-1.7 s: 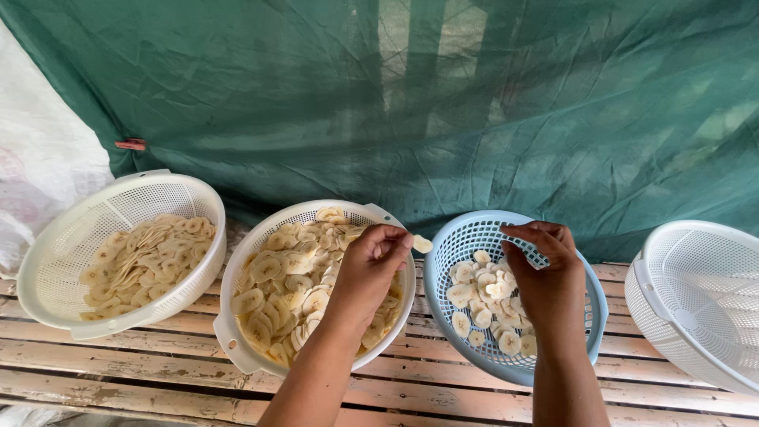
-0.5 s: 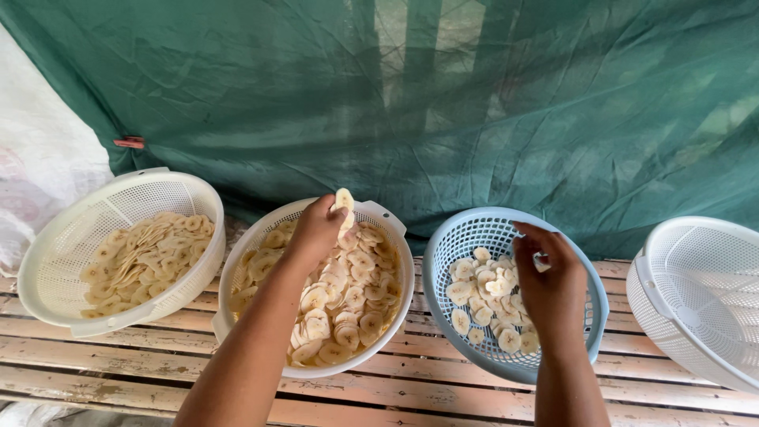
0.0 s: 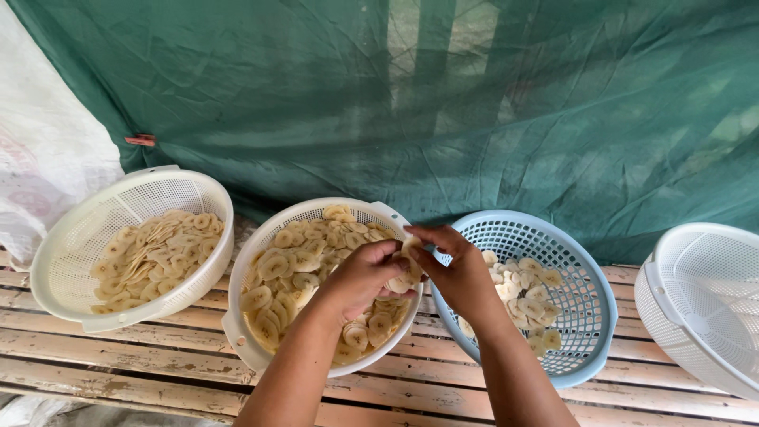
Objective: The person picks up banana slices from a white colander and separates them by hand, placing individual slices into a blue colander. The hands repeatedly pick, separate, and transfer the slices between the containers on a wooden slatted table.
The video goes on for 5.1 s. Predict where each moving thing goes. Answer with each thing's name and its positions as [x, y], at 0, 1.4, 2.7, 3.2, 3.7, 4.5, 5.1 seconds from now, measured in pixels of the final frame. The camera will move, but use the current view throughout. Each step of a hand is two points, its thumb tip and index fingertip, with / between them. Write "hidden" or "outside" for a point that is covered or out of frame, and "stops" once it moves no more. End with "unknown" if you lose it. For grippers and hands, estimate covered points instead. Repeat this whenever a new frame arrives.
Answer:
left hand: [407, 262]/[420, 255] [397, 251]/[407, 247] [394, 272]/[402, 232] [405, 279]/[413, 234] [401, 279]/[414, 238] [399, 260]/[410, 247] [391, 252]/[405, 246]
right hand: [413, 254]/[407, 227] [423, 259]/[413, 237] [432, 285]/[429, 262] [433, 270]/[428, 259] [435, 273]/[425, 259] [434, 260]/[423, 238] [419, 268]/[414, 249]

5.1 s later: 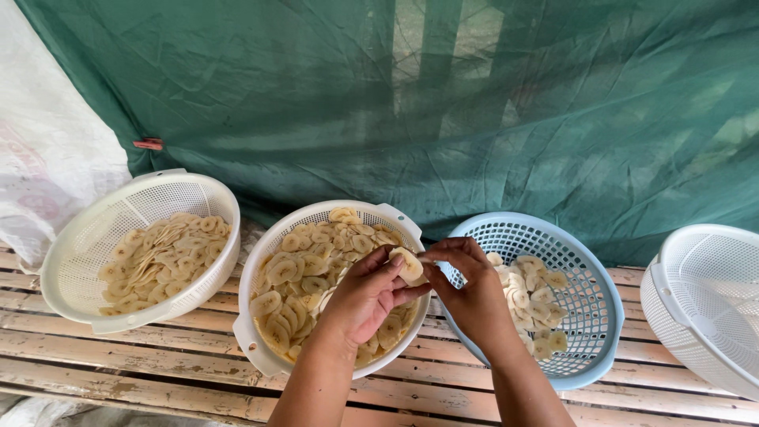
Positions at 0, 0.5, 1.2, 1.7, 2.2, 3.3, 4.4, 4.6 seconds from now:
clump of banana slices: [407, 264] [406, 258] [398, 262] [395, 257] [398, 257] [410, 249] [413, 253] [439, 267]
left hand: [397, 257]/[411, 250] [404, 262]/[418, 241] [409, 270]/[410, 245] [397, 262]/[400, 241] [398, 264]/[406, 241] [404, 256]/[413, 250] [407, 256]/[410, 246] [430, 264]/[430, 256]
right hand: [426, 272]/[421, 254] [480, 244]/[473, 238] [419, 265]/[415, 254] [495, 244]/[501, 239] [424, 268]/[416, 248] [416, 254]/[419, 236] [483, 246]/[481, 237] [438, 268]/[434, 241]

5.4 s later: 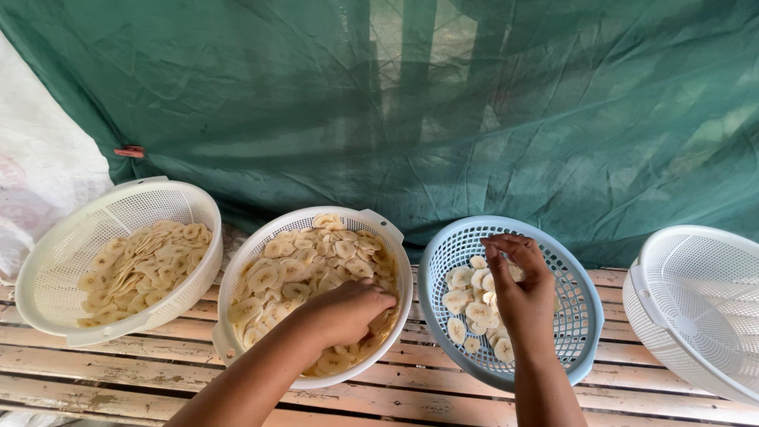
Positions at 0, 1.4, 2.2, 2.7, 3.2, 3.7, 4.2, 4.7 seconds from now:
clump of banana slices: hidden [403, 252] [418, 258] [413, 259] [422, 259] [414, 260] [419, 258] [426, 265]
left hand: [363, 328]/[391, 311] [390, 241]/[404, 238] [397, 257]/[415, 249] [419, 270]/[426, 252] [417, 283]/[422, 248] [391, 269]/[406, 248] [399, 272]/[413, 256] [412, 278]/[426, 261]
right hand: [489, 249]/[483, 243] [423, 274]/[420, 244] [471, 241]/[465, 247] [418, 249]/[425, 240] [428, 257]/[425, 244] [473, 270]/[482, 258] [414, 279]/[415, 259] [425, 278]/[433, 265]

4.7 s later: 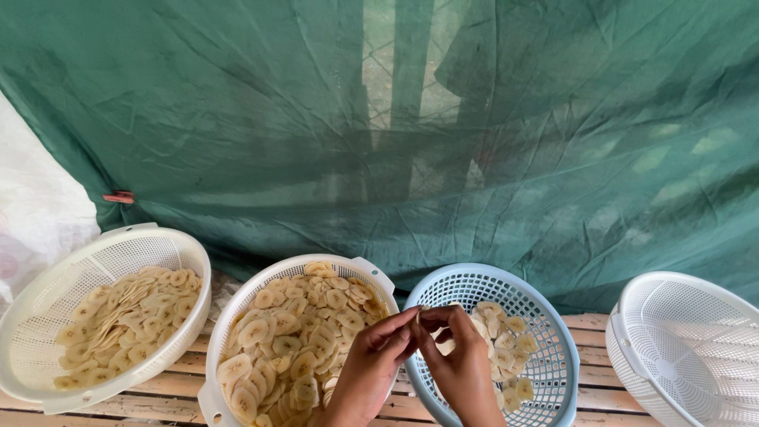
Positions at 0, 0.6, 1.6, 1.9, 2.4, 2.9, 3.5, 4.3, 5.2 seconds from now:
clump of banana slices: [419, 316] [416, 321] [404, 300] [423, 285] [414, 281] [420, 285] [425, 293] [427, 297] [425, 301]
left hand: [405, 329]/[418, 310] [397, 324]/[411, 311] [387, 306]/[394, 295] [415, 290]/[421, 280] [409, 287]/[413, 275] [415, 292]/[421, 279] [419, 293]/[424, 283] [433, 308]/[434, 286] [416, 296]/[420, 286]
right hand: [418, 329]/[425, 315] [474, 326]/[475, 317] [469, 290]/[468, 288] [438, 289]/[440, 278] [427, 281]/[423, 269] [444, 296]/[449, 282] [439, 295]/[436, 283] [444, 295]/[442, 283] [435, 298]/[434, 276]

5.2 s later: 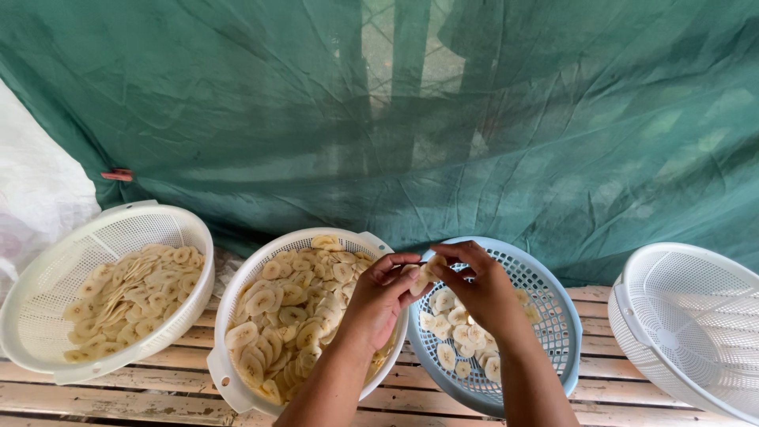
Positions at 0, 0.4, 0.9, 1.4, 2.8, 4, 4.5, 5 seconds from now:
clump of banana slices: [425, 274] [417, 278] [419, 265] [420, 269] [415, 285] [408, 272] [411, 265] [399, 256]
left hand: [415, 270]/[419, 260] [417, 274]/[419, 263] [412, 270]/[413, 264] [417, 269]/[420, 264] [413, 267]/[424, 268] [397, 267]/[406, 253] [408, 268]/[413, 247] [388, 254]/[391, 239]
right hand: [435, 270]/[433, 250] [447, 266]/[445, 257] [463, 252]/[457, 248] [484, 245]/[483, 238] [444, 273]/[443, 260] [504, 276]/[506, 270] [416, 267]/[425, 255] [498, 274]/[496, 272]

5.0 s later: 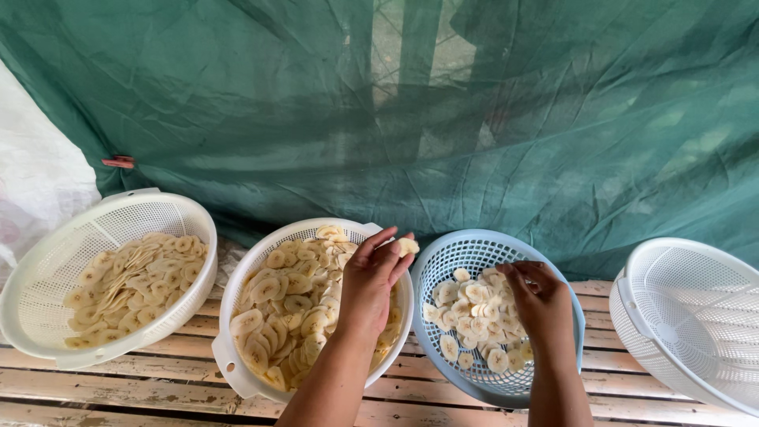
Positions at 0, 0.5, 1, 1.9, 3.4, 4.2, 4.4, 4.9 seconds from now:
clump of banana slices: [407, 247] [431, 267] hidden hidden hidden hidden hidden hidden
clump of banana slices: hidden hidden hidden [357, 226] [391, 265] [391, 264] [401, 272] [398, 271]
left hand: [396, 245]/[399, 230] [405, 253]/[404, 237] [364, 271]/[381, 253] [357, 230]/[358, 218] [380, 265]/[391, 253] [383, 264]/[392, 254] [399, 275]/[402, 259] [411, 285]/[404, 259]
right hand: [506, 266]/[503, 264] [438, 269]/[431, 253] [510, 257]/[504, 256] [506, 261]/[495, 258] [409, 284]/[410, 265] [500, 277]/[501, 256] [442, 276]/[446, 255] [426, 281]/[426, 274]

